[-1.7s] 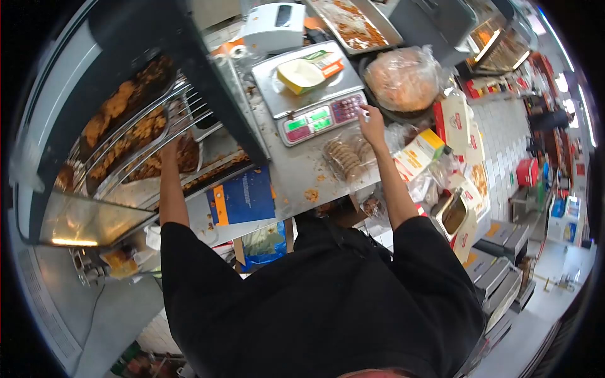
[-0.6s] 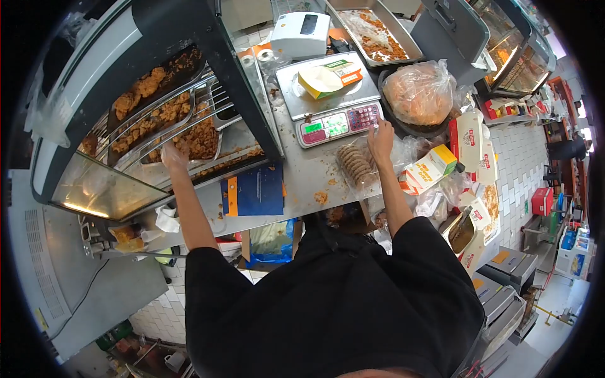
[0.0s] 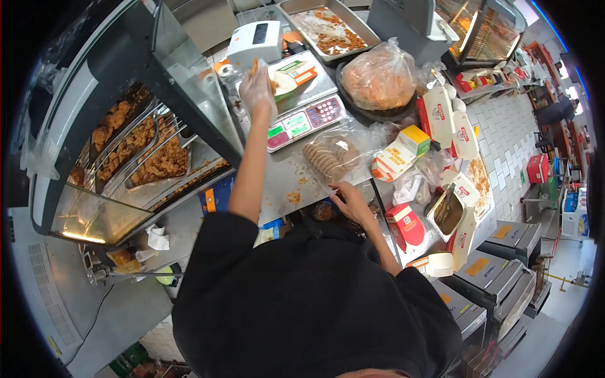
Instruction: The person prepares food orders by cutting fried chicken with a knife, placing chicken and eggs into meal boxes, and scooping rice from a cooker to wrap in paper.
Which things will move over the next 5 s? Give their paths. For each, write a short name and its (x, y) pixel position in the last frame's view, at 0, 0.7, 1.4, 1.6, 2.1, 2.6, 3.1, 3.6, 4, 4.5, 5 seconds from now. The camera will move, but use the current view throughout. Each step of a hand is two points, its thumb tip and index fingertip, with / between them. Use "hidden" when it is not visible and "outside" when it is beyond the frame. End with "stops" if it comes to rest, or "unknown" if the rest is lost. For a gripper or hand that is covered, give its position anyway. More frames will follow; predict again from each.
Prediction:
green and orange takeaway box: (291, 77) (291, 77) (286, 80) (298, 77) (366, 167) (434, 324) (472, 295) (519, 252) (531, 201) (521, 142) (514, 95)
handful of fried chicken bites: (269, 85) (270, 90) (263, 91) (268, 87) (345, 197) (431, 341) (475, 306) (522, 249) (538, 205) (531, 148) (523, 99)
left hand: (263, 72)/(261, 73) (282, 164)/(281, 162) (241, 200)/(240, 196) (246, 202)/(246, 200) (307, 225)/(302, 215) (421, 319)/(421, 309) (467, 297)/(465, 291) (516, 247)/(515, 242) (531, 205)/(527, 198) (519, 149)/(515, 146) (514, 102)/(509, 100)
right hand: (334, 196)/(333, 184) (347, 200)/(348, 192) (284, 89)/(294, 87) (292, 96)/(294, 89) (368, 197)/(370, 184) (427, 339)/(433, 330) (467, 306)/(469, 300) (515, 257)/(514, 253) (533, 210)/(532, 205) (530, 152)/(526, 149) (523, 101)/(518, 100)

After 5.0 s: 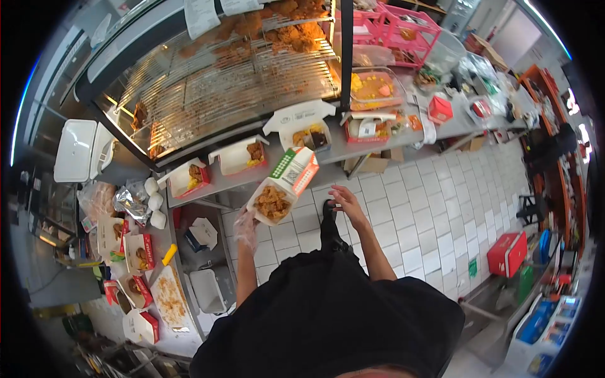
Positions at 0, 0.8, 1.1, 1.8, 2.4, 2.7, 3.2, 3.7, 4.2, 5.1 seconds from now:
green and orange takeaway box: (282, 188) (315, 129) (317, 133) (325, 129) stops
handful of fried chicken bites: (271, 203) (302, 137) (303, 139) (306, 135) (306, 135) (306, 135) (306, 135) (306, 135) (306, 135) hidden
white order receipt: outside outside outside (304, 131) (287, 131) (287, 131) (287, 131) (287, 131) (287, 131) hidden
left hand: (252, 210)/(252, 203) (280, 138)/(282, 140) (285, 143)/(280, 143) (285, 138)/(285, 137) (277, 141)/(272, 140) (266, 138)/(268, 139) (239, 104)/(221, 111) (279, 122)/(253, 112) (146, 217)/(143, 221) (373, 202)/(372, 200)
right hand: (336, 194)/(333, 188) (318, 30)/(314, 26) outside (318, 132)/(317, 125) (311, 119)/(307, 116) (306, 115)/(305, 103) (286, 117)/(285, 94) (253, 114)/(252, 101) (213, 167)/(205, 148) (391, 261)/(390, 263)

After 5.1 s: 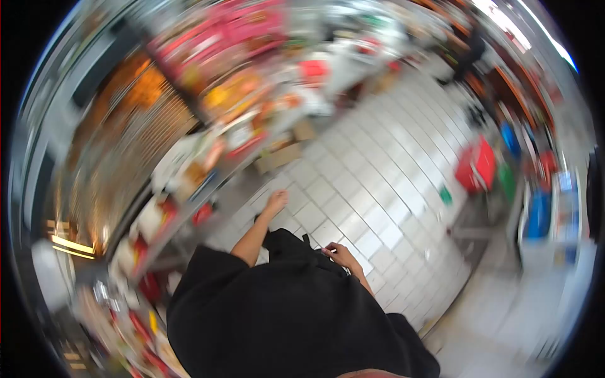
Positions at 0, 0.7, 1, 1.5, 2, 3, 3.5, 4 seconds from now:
steel rice cooker lid: hidden hidden hidden hidden (551, 134) (559, 132) (563, 141) (567, 150)
small blue rice mold cup: hidden hidden (530, 132) (530, 132) (530, 132) (536, 132) (542, 139) (547, 146)
left hand: (287, 196)/(287, 194) (384, 196)/(378, 199) (462, 151)/(458, 152) (465, 122)/(462, 123) (494, 100)/(491, 100) (558, 127)/(559, 125) unknown
right hand: (322, 248)/(325, 249) (424, 240)/(422, 243) (459, 230)/(457, 232) (482, 162)/(481, 165) (506, 125)/(504, 127) (540, 135)/(537, 135) unknown

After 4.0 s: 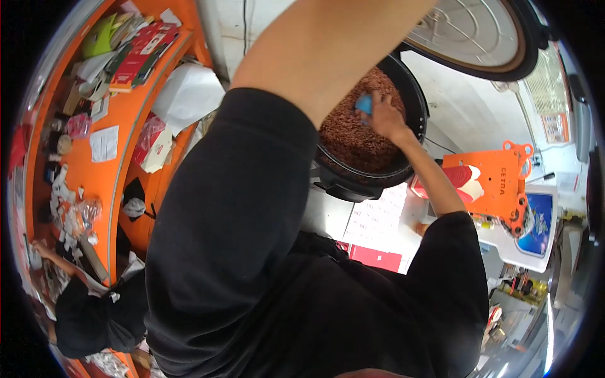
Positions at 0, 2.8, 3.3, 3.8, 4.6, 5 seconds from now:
steel rice cooker lid: (468, 28) hidden hidden hidden (375, 118) (375, 118)
small blue rice mold cup: (365, 105) hidden hidden (437, 191) (378, 215) (374, 212)

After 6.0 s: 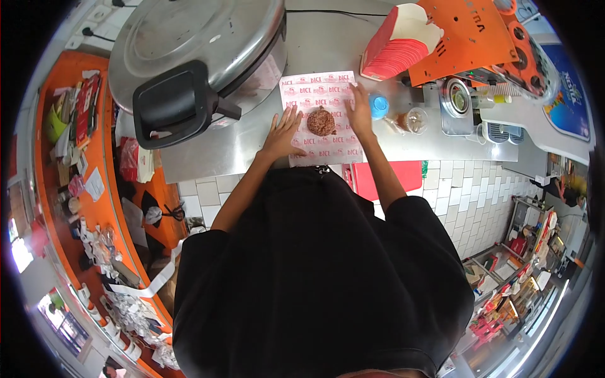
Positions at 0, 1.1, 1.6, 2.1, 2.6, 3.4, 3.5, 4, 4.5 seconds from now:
pink printed rice wrapping paper: (321, 119) (326, 126) (323, 128) (323, 119) (323, 129) (326, 143) stops
left hand: (304, 154)/(300, 112) (335, 101)/(336, 91) (328, 106)/(332, 97) (303, 120)/(297, 112) (305, 132)/(294, 110) (317, 148)/(314, 143) (318, 161)/(318, 153) (325, 155)/(325, 149) (320, 168)/(323, 163)
right hand: (346, 101)/(352, 87) (343, 106)/(346, 105) (348, 112)/(353, 94) (350, 116)/(348, 105) (350, 129)/(351, 113) (341, 142)/(328, 130) (341, 146)/(327, 132) (339, 156)/(332, 136) (341, 157)/(334, 139)

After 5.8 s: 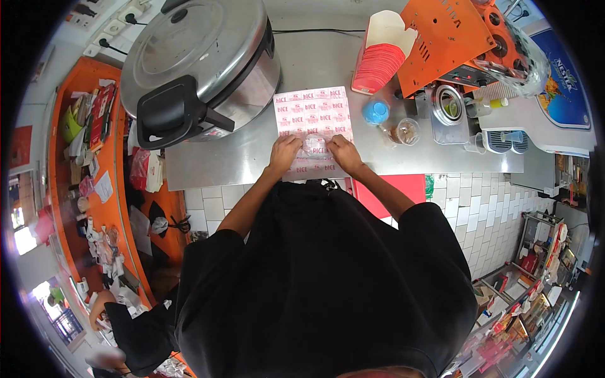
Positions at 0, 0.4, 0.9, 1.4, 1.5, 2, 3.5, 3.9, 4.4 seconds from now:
pink printed rice wrapping paper: (315, 146) (314, 144) (318, 157) (342, 187) (346, 193) (391, 293) hidden (463, 326) hidden
left hand: (300, 146)/(299, 143) (296, 152)/(299, 144) (304, 158)/(308, 147) (336, 184)/(341, 172) (350, 207)/(352, 184) (384, 311)/(411, 299) unknown
right hand: (332, 150)/(329, 146) (335, 152)/(331, 142) (326, 158)/(326, 148) (348, 200)/(357, 192) (351, 210)/(362, 202) (404, 292)/(406, 278) (452, 327)/(446, 326) (467, 326)/(464, 326) unknown

